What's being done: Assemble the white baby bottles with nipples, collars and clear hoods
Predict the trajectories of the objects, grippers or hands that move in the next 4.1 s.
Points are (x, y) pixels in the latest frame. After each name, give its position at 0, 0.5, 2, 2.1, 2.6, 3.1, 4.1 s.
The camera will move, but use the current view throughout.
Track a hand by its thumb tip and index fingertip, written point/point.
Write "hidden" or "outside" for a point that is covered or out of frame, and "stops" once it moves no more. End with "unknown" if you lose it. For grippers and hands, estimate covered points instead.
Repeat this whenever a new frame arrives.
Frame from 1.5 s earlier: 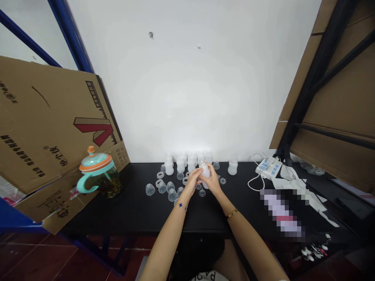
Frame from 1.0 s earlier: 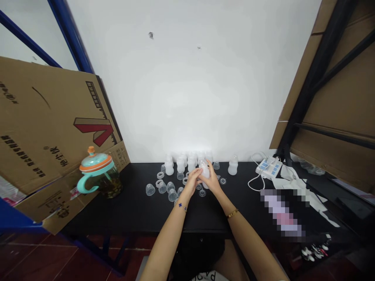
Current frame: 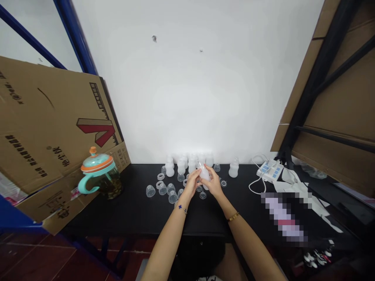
white baby bottle with clear hood: (204, 174) (204, 174) (203, 172) (203, 171) (224, 166) (245, 164) (244, 169)
left hand: (201, 170)/(203, 170) (202, 170)/(203, 171) (201, 170)/(201, 170) (201, 170)/(201, 169) (203, 170)/(203, 169) (210, 180)/(209, 178) (210, 182)/(210, 180)
right hand: (201, 178)/(203, 165) (200, 178)/(203, 164) (199, 177)/(204, 163) (200, 177)/(203, 165) (218, 166)/(227, 160) (240, 164)/(250, 162) (239, 172)/(247, 169)

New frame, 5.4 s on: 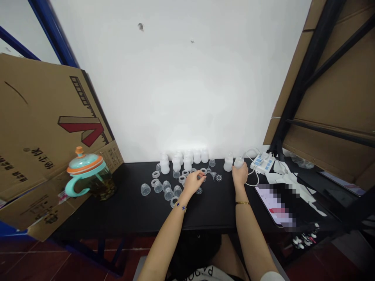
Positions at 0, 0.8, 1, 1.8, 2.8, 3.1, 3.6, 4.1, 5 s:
left hand: (205, 176)/(205, 175) (205, 176)/(205, 175) (204, 175)/(204, 175) (195, 175)/(195, 173) (196, 175)/(195, 171) (197, 176)/(196, 171) (197, 175)/(196, 169) (198, 173)/(198, 164) (201, 173)/(200, 164)
right hand: (234, 167)/(243, 161) (235, 166)/(241, 154) (225, 165)/(224, 156) (212, 172)/(211, 172) (209, 174)/(205, 171) (208, 175)/(204, 170) (208, 174)/(206, 172) (201, 170)/(202, 171) (200, 170)/(201, 171)

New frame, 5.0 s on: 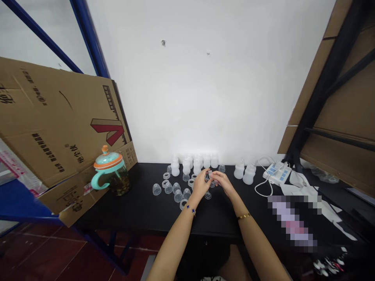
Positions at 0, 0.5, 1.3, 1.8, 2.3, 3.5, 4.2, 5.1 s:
right hand: (211, 175)/(211, 176) (216, 170)/(215, 172) (217, 172)/(218, 171) (215, 172)/(216, 173) (215, 172)/(213, 172) (213, 173)/(211, 173) stops

